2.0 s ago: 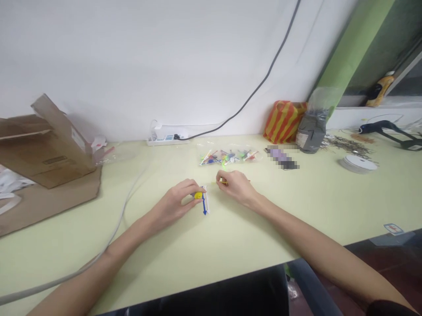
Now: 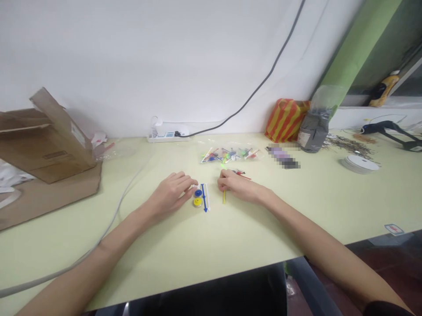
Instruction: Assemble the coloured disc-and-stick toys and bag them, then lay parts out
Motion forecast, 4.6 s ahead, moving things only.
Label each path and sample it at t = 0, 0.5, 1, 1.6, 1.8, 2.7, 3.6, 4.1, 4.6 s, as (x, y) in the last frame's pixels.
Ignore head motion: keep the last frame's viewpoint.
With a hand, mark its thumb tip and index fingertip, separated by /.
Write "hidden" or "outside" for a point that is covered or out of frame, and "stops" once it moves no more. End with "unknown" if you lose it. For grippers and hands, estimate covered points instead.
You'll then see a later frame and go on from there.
yellow arrow stick: (224, 195) (221, 197) (217, 195) (217, 198) (216, 199) (210, 202) (207, 198) (204, 198) (206, 203)
left hand: (194, 188)/(198, 189) (189, 180)/(195, 181) stops
right hand: (228, 188)/(224, 194) (223, 189)/(224, 191) (223, 188)/(223, 193) (220, 190)/(222, 194) (219, 192)/(220, 193) (211, 196)/(212, 198) (215, 191)/(214, 195) (216, 192)/(211, 196) (234, 168)/(229, 164)

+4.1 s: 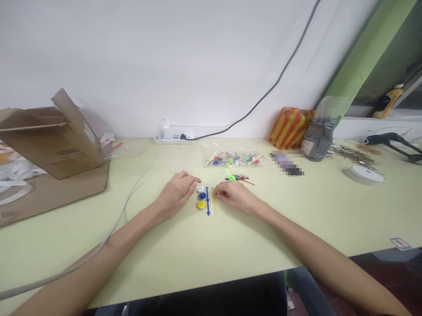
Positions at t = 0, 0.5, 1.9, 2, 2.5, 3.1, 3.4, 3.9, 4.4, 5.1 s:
green disc: (231, 177) (231, 177) (212, 195) (210, 191) (207, 196) (207, 188) (214, 180) (220, 181) (218, 185) (218, 188)
green arrow stick: (229, 174) (229, 174) (217, 199) (214, 196) (219, 200) (222, 182) (230, 172) (222, 181) (229, 189) (241, 200)
left hand: (196, 183)/(202, 184) (196, 183)/(202, 182) (212, 196)/(208, 199) (211, 194)/(210, 195) (210, 197)/(208, 197) (209, 193)/(208, 187) (203, 186)/(207, 173) (191, 182)/(200, 174) stops
right hand: (220, 196)/(215, 199) (238, 172)/(233, 168) (213, 194)/(218, 194) (213, 191)/(217, 191) (214, 190)/(216, 192) (209, 189)/(210, 188) (218, 179)/(218, 181) (223, 185)/(223, 184) (221, 186)/(220, 184) (234, 186)/(238, 190)

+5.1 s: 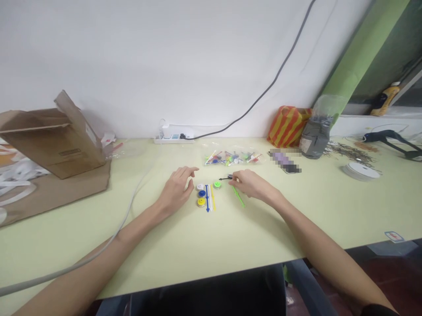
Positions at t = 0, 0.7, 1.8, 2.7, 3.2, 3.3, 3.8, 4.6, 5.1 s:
green arrow stick: (239, 197) (241, 186) (210, 199) stops
black disc: (230, 177) (230, 177) (230, 177) (230, 177) (230, 177) (230, 174) (230, 172) (205, 182) (209, 185)
black arrow stick: (226, 178) (226, 178) (226, 178) (226, 178) (226, 178) (226, 175) (229, 170) (214, 178) (215, 181)
left hand: (191, 181)/(200, 172) (192, 181)/(200, 173) (192, 181)/(201, 173) (192, 181)/(201, 173) (192, 181)/(201, 175) (192, 182)/(200, 174) (194, 183)/(203, 175) (205, 188)/(210, 177) (209, 191)/(209, 187)
right hand: (232, 184)/(236, 188) (241, 193)/(239, 196) (209, 191)/(208, 193) (220, 184)/(217, 185) (232, 176)/(230, 171) (232, 177)/(230, 175) (232, 172)/(228, 173) (211, 188)/(207, 183) (211, 183)/(211, 186)

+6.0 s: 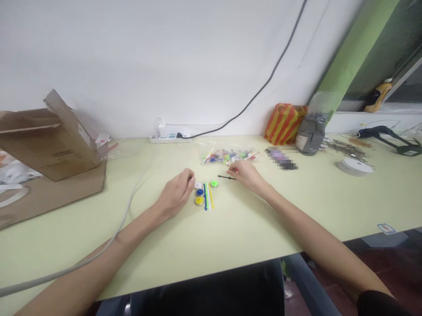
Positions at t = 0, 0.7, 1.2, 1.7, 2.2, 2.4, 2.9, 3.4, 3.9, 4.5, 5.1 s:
black disc: hidden hidden hidden hidden (195, 182) (202, 187) (204, 190) (220, 189) (217, 190) stops
black arrow stick: (228, 177) (220, 179) (209, 197) stops
red disc: (235, 169) (235, 169) (235, 169) (235, 169) (235, 169) (235, 169) (235, 169) hidden hidden (236, 168) (203, 180)
red arrow stick: (234, 170) (234, 170) (234, 170) (234, 170) (234, 170) (234, 170) (234, 170) (234, 170) (234, 170) (232, 168) (198, 177)
left hand: (194, 179)/(193, 183) (196, 180)/(194, 183) (196, 180)/(194, 184) (196, 180)/(195, 184) (201, 186)/(199, 183) (206, 193)/(203, 186) (210, 197)/(208, 185) (194, 179)/(193, 163) (195, 180)/(196, 165) (197, 182)/(199, 167) (205, 186)/(205, 184)
right hand: (230, 172)/(232, 177) (224, 175)/(225, 176) (211, 194)/(211, 195) (211, 194)/(210, 195) (208, 186)/(207, 188) (204, 185)/(204, 187) (204, 189)/(205, 188) (222, 191)/(222, 191) (219, 190)/(222, 188) (240, 171)/(238, 171) (208, 183)/(205, 181)

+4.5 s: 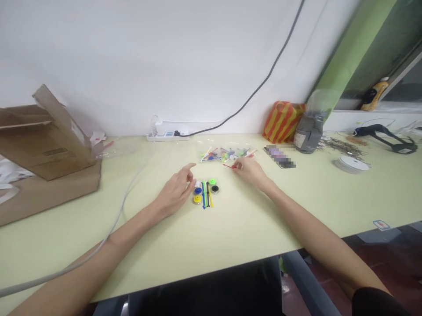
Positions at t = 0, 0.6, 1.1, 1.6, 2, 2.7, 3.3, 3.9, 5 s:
red disc: (235, 167) (201, 178) (201, 183) (204, 187) (201, 189) (191, 177) stops
red arrow stick: (231, 167) (196, 175) (201, 179) (208, 182) (214, 189) (224, 164) (224, 165) (227, 166) (221, 178)
left hand: (195, 181)/(197, 166) (203, 185)/(203, 182) (204, 189)/(204, 189) (205, 192)/(203, 195) (204, 191)/(202, 197) (194, 180)/(193, 184) stops
right hand: (238, 170)/(236, 169) (206, 181)/(203, 180) (202, 187)/(204, 186) (203, 187)/(209, 187) (210, 184)/(213, 185) (224, 163)/(225, 163) (223, 164)/(224, 165) (224, 162)/(229, 163) (228, 174)/(226, 174)

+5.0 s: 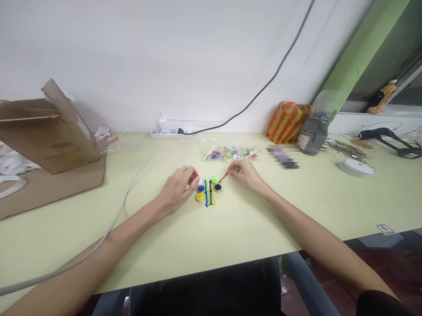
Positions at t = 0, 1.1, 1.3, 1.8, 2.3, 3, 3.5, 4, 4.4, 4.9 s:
red disc: (195, 176) (196, 176) (196, 176) (201, 178) (220, 185) (218, 195) stops
red arrow stick: (224, 176) (211, 191) (210, 191) (205, 194) stops
clear plastic bag: (213, 152) (213, 152) (213, 152) (213, 152) (213, 152) (213, 152) (207, 150) (209, 140) (194, 143) (206, 133)
bunch of coloured disc-and-stick toys: (214, 154) (214, 154) (214, 154) (214, 154) (214, 154) (214, 154) (207, 153) (209, 142) (194, 143) (206, 152)
left hand: (198, 178)/(196, 181) (199, 179)/(197, 182) (199, 179)/(197, 182) (204, 183)/(205, 176) (199, 179)/(201, 168) (195, 177)/(199, 170) (190, 177)/(195, 168) (189, 178)/(195, 167) (189, 179)/(194, 168) (187, 178)/(193, 171)
right hand: (230, 172)/(228, 173) (209, 188)/(208, 190) (209, 189)/(208, 191) (209, 179)/(207, 177) (218, 185)/(219, 187) (220, 175)/(221, 177) (214, 157)/(205, 152) (223, 144)/(206, 131) (205, 146)/(193, 139) (216, 120)/(198, 110)

